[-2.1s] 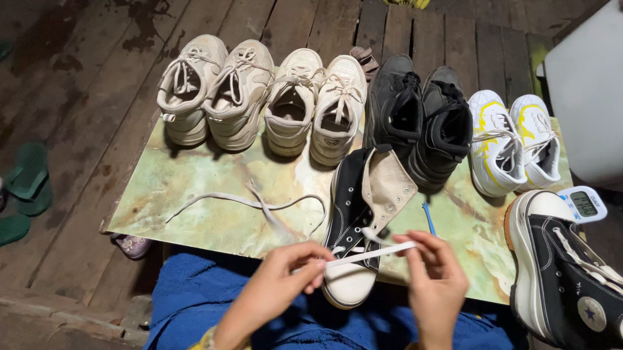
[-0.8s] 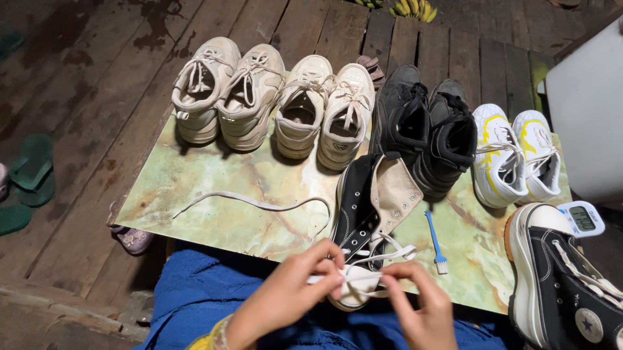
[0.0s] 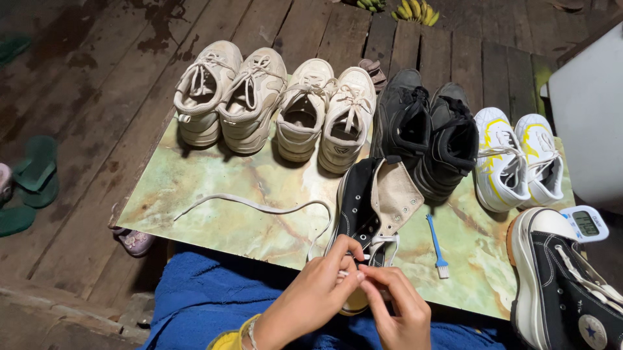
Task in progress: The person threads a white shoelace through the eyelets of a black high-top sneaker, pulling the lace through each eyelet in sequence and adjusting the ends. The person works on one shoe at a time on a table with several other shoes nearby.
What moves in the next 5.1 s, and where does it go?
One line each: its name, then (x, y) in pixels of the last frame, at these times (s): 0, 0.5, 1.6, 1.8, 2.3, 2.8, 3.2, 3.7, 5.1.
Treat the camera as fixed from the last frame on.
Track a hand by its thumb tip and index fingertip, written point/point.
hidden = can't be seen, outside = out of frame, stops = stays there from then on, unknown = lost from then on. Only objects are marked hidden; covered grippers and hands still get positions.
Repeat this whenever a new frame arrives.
white shoelace: (347, 273) (365, 257) (347, 247) (341, 249) (337, 241) (335, 242) (336, 240) (340, 240) (336, 248)
left hand: (364, 271)/(359, 256) (358, 250)/(355, 246) (343, 238)/(343, 233) (343, 243)/(347, 234) (272, 221)/(273, 215) (165, 212)/(163, 211) (298, 241)/(295, 220) (321, 227)/(319, 230) (336, 246)/(339, 238)
right hand: (364, 281)/(367, 268) (373, 269)/(375, 261) (356, 254)/(361, 244) (355, 252)/(360, 242) (366, 262)/(371, 247) (389, 261)/(396, 244) (380, 254)/(382, 246) (390, 252)/(394, 237) (362, 257)/(364, 235)

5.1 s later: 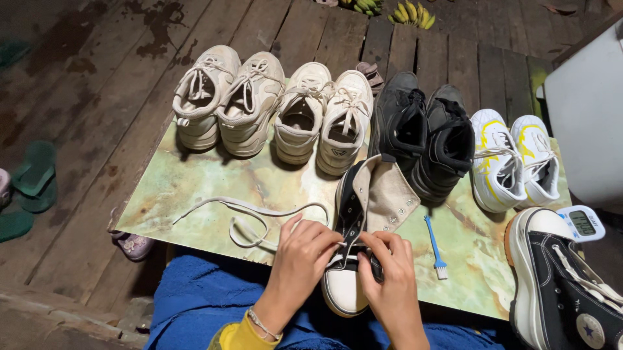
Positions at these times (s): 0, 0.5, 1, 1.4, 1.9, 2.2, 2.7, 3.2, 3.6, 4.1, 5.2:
white shoelace: (336, 248) (334, 249) (320, 241) (315, 240) (309, 248) (311, 247) (329, 246) (304, 257) (320, 240) (339, 245) (344, 246)
left hand: (336, 245)/(339, 237) (325, 249)/(329, 241) (289, 243)/(296, 233) (268, 232)/(273, 222) (306, 266)/(314, 259) (273, 246)/(271, 232) (332, 264)/(341, 260) (286, 215)/(291, 206) (346, 272)/(337, 268) (329, 301)/(323, 302) (266, 257)/(233, 205)
right hand: (362, 257)/(363, 235) (368, 253)/(368, 245) (339, 267)/(342, 249) (328, 271)/(327, 255) (316, 274)/(319, 265) (347, 265)/(352, 258) (336, 275)/(344, 269) (325, 290)/(329, 282) (358, 278)/(355, 259) (368, 257)/(369, 249) (408, 240)/(409, 233)

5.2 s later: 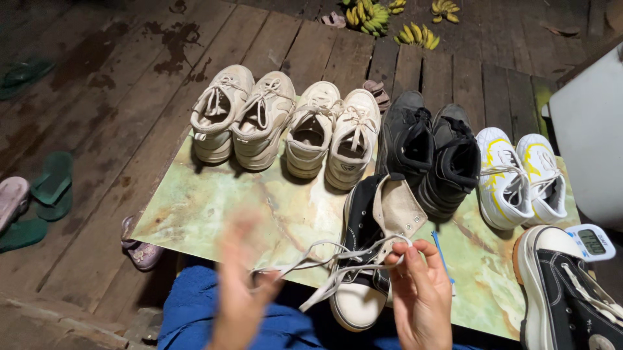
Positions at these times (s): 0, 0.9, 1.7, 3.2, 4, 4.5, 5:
white shoelace: (350, 257) (368, 275) (366, 276) (350, 260) (355, 260) (353, 262) (343, 277)
left hand: (275, 268)/(242, 215) (368, 228)/(366, 230) (349, 304)/(346, 294) (347, 267)/(352, 264) (352, 252)/(348, 253) (347, 247)/(341, 253) (355, 259)/(349, 249)
right hand: (414, 251)/(415, 243) (397, 264)/(404, 255) (404, 247)/(410, 241) (356, 271)/(364, 266) (357, 270)/(372, 254) stops

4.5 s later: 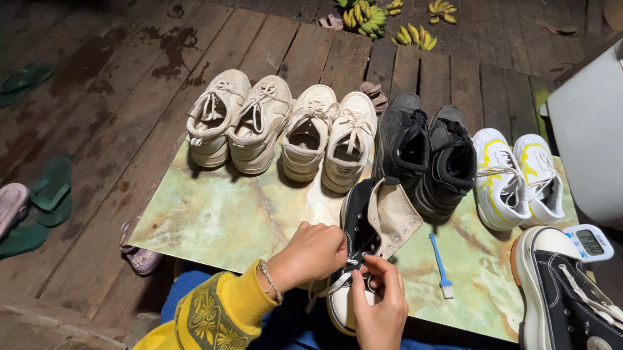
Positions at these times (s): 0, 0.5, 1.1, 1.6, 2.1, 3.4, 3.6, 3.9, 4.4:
white shoelace: (349, 266) (338, 282) (346, 272) (346, 272) (344, 276) (352, 270) (356, 267) (349, 271) (346, 271)
left hand: (343, 251)/(337, 257) (352, 264)/(345, 253) (345, 253)/(343, 252) (341, 254)/(339, 254) (343, 252)/(342, 251) (348, 265)/(345, 265) (352, 267)/(349, 265) (350, 264)/(348, 264) (349, 257)/(349, 257)
right hand: (356, 273)/(369, 259) (357, 274)/(372, 259) (356, 275)/(367, 262) (358, 274)/(369, 262) (358, 273)/(369, 262) (365, 269)/(383, 265) stops

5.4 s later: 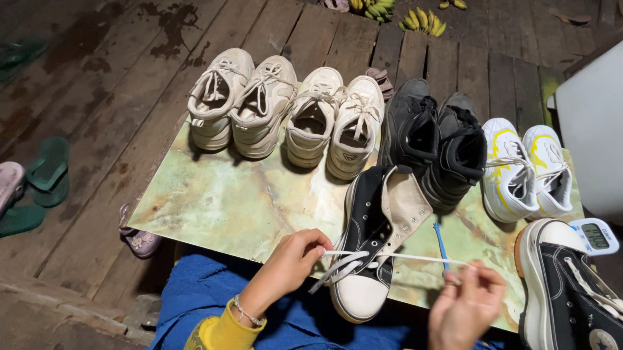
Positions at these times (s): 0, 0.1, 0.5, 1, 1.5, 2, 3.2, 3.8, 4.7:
left hand: (323, 249)/(327, 249) (322, 250)/(325, 248) (328, 253)/(329, 252) (332, 243)/(330, 253) (315, 239)/(313, 246) (316, 236)/(316, 244) (323, 234)/(327, 241) (340, 243)/(335, 247) (331, 231)/(329, 228)
right hand: (470, 271)/(482, 274) (503, 279)/(512, 285) (413, 267)/(425, 254) (381, 252)/(384, 249) (473, 250)/(470, 248) (389, 250)/(399, 240) (386, 257)/(394, 252) (413, 257)/(417, 248) (457, 258)/(464, 251)

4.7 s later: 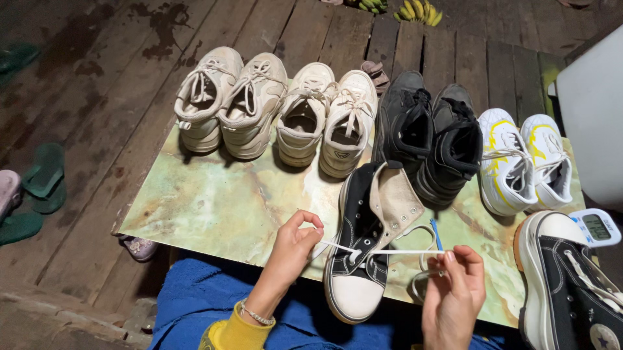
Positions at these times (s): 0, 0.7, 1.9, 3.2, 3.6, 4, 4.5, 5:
white shoelace: (358, 253) (359, 252) (364, 252) (356, 255) (351, 255) (355, 253) (357, 254) (375, 258)
left hand: (322, 232)/(321, 229) (319, 228)/(317, 225) (350, 252)/(346, 244) (343, 254)/(340, 251) (340, 251)/(340, 251) (332, 248)/(334, 248) (326, 243)/(326, 241) (363, 266)/(367, 251)
right hand: (452, 256)/(459, 249) (455, 248)/(463, 241) (381, 260)/(389, 250) (359, 273)/(364, 265) (366, 267)/(367, 263) (387, 259)/(398, 240) (393, 258)/(395, 251) (390, 268)/(396, 259)

